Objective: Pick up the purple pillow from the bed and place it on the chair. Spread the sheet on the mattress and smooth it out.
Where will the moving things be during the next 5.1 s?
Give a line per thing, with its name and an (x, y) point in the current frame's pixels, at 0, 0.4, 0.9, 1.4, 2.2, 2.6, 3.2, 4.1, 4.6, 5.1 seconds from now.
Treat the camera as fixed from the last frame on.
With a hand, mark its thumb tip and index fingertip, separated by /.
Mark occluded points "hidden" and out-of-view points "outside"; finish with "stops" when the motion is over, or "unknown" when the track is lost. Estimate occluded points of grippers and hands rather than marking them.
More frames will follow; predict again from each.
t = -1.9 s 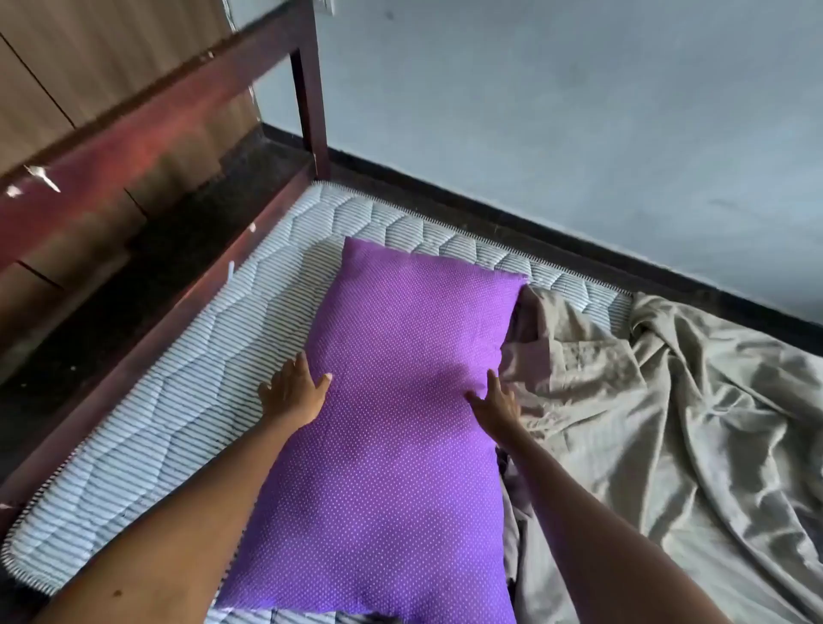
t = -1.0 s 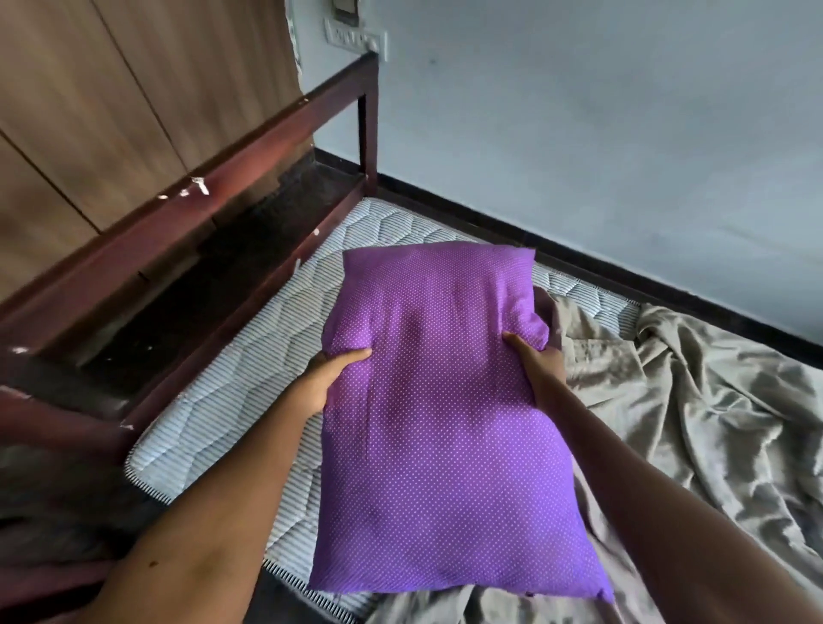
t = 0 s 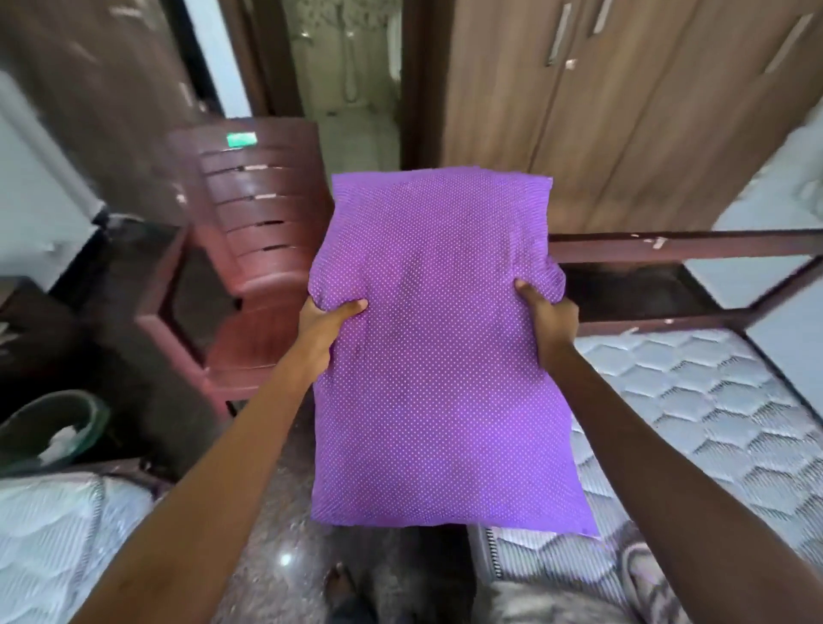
purple polka-dot pillow: (440, 347) (319, 337) (279, 277) (285, 281) (337, 347) stops
beige bed sheet: (585, 602) (585, 602) (585, 602) (585, 602) (585, 602) (585, 602) (585, 602) (585, 602) outside outside
left hand: (369, 302)/(341, 285) (221, 281)/(199, 277) (184, 222)/(191, 227) (212, 227)/(215, 233) (231, 248)/(234, 254) (295, 257)/(299, 264) (466, 447)/(464, 451) (652, 526)/(650, 537) (671, 550)/(667, 561) (747, 497)/(746, 508)
right hand: (517, 278)/(529, 291) (352, 256)/(368, 263) (308, 218)/(304, 210) (304, 229)/(306, 226) (302, 237)/(298, 237) (352, 261)/(344, 254) (569, 564)/(563, 556) (692, 612)/(685, 593) (681, 582)/(690, 585) outside/(764, 614)

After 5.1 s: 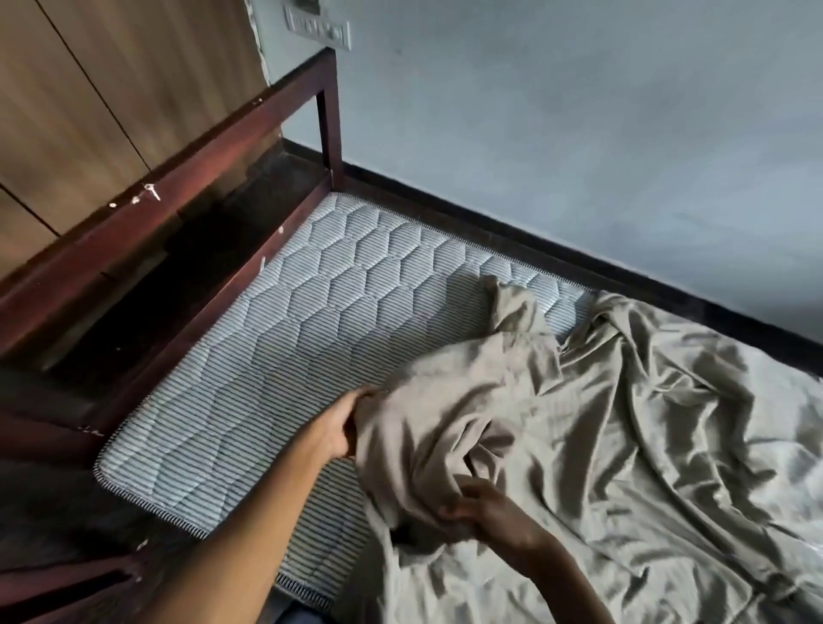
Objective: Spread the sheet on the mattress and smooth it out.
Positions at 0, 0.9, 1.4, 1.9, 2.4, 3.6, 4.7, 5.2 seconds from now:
beige bed sheet: (598, 463) (573, 464) (583, 459) (556, 454) (549, 439) (540, 437) (540, 440) (520, 440)
left hand: (385, 390)/(388, 404) (362, 378)/(367, 390) (378, 431)/(385, 419) (340, 404)/(320, 417) (237, 399)/(230, 409) (324, 409)/(303, 407) (272, 330)/(278, 355) (360, 378)/(371, 363)
right hand: (438, 520)/(431, 509) (413, 386)/(403, 380) (395, 404)/(388, 391) (449, 345)/(443, 345) (521, 293)/(537, 292) (495, 296)/(497, 295) (459, 433)/(460, 415) (370, 362)/(359, 361)

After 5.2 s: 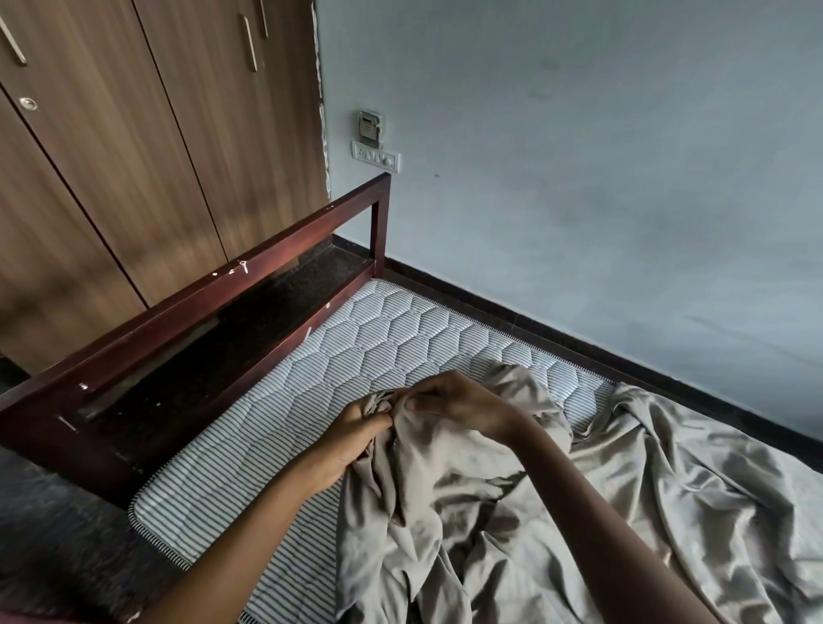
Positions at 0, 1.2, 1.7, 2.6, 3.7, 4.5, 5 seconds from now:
beige bed sheet: (540, 521) (553, 517) (555, 521) (534, 513) (533, 501) (524, 508) (513, 493)
left hand: (401, 418)/(411, 406) (401, 405)/(401, 401) (326, 377)/(333, 386) (363, 368)/(382, 380) (279, 378)/(275, 387) (356, 372)/(360, 373) (327, 385)/(329, 374)
right hand: (410, 404)/(400, 404) (423, 411)/(430, 413) (457, 412)/(486, 415) (395, 362)/(409, 370) (448, 397)/(452, 380) (377, 392)/(376, 391) (439, 351)/(433, 353)

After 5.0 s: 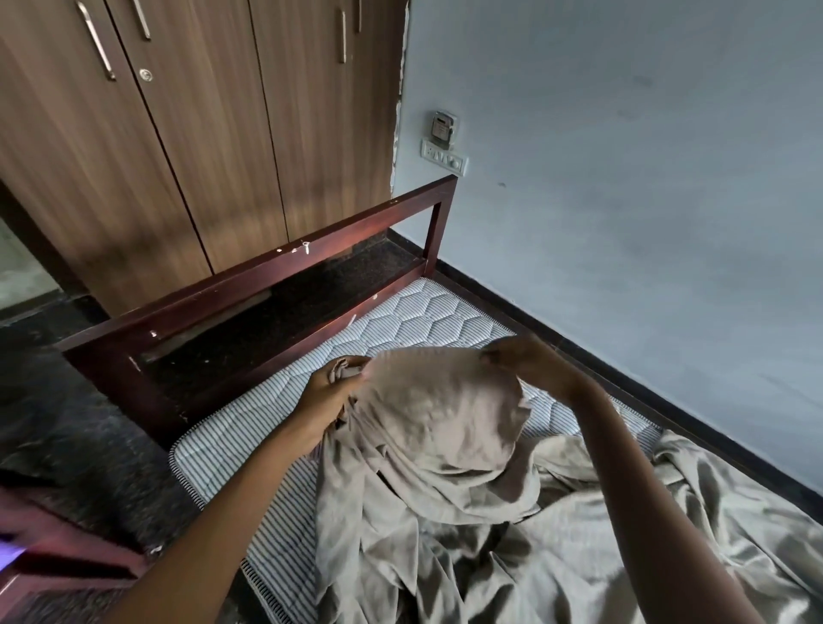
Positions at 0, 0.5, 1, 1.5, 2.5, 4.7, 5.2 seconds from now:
beige bed sheet: (540, 521) (505, 531) (436, 403) (366, 355) (373, 383) hidden (370, 393)
left hand: (370, 373)/(373, 363) (357, 372)/(363, 370) (324, 290)/(333, 294) (326, 302)/(337, 305) (326, 321)/(329, 325) unknown
right hand: (485, 361)/(479, 362) (417, 405)/(404, 395) (310, 321)/(318, 315) (315, 337)/(328, 318) (343, 345)/(351, 338) (336, 328)/(339, 304) (344, 331)/(341, 303)

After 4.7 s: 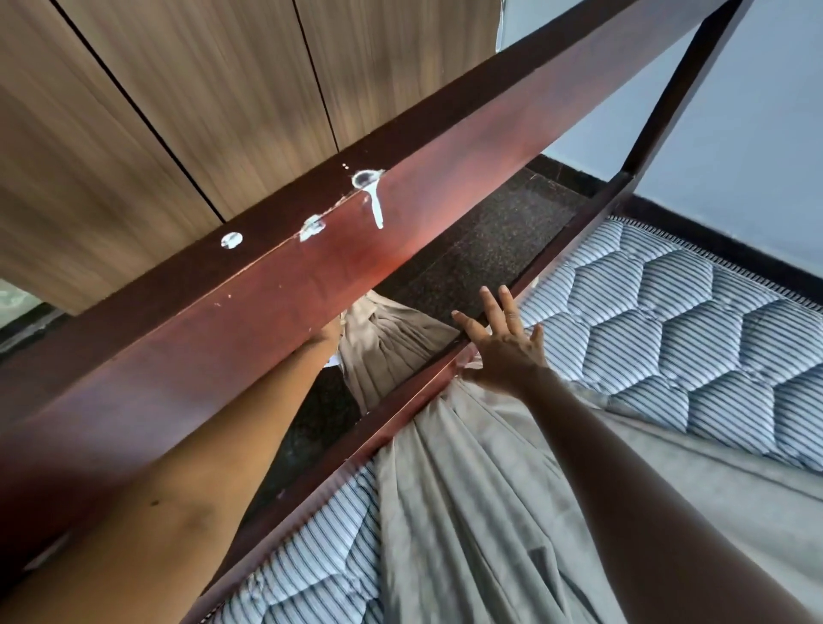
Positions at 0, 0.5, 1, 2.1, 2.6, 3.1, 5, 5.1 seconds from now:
beige bed sheet: hidden (549, 523) (604, 555) (642, 558) (624, 568) (643, 588) (537, 575) (538, 562)
right hand: (454, 369)/(454, 309) (471, 371)/(457, 308) (406, 481)/(400, 475) outside outside outside outside outside

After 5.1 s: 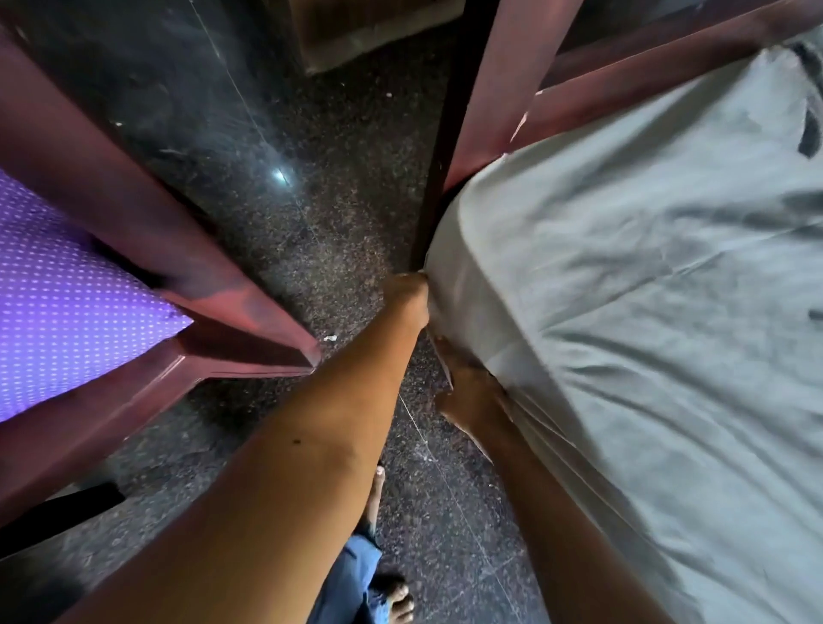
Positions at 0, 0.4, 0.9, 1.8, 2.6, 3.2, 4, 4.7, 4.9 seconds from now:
beige bed sheet: (656, 335) (645, 329) (645, 339) outside stops
left hand: (427, 274)/(424, 276) (404, 278)/(414, 272) (402, 286)/(405, 285) (695, 430)/(711, 361) unknown
right hand: (435, 396)/(438, 331) (443, 392)/(456, 352) (465, 394)/(467, 352) (714, 496)/(742, 415) unknown

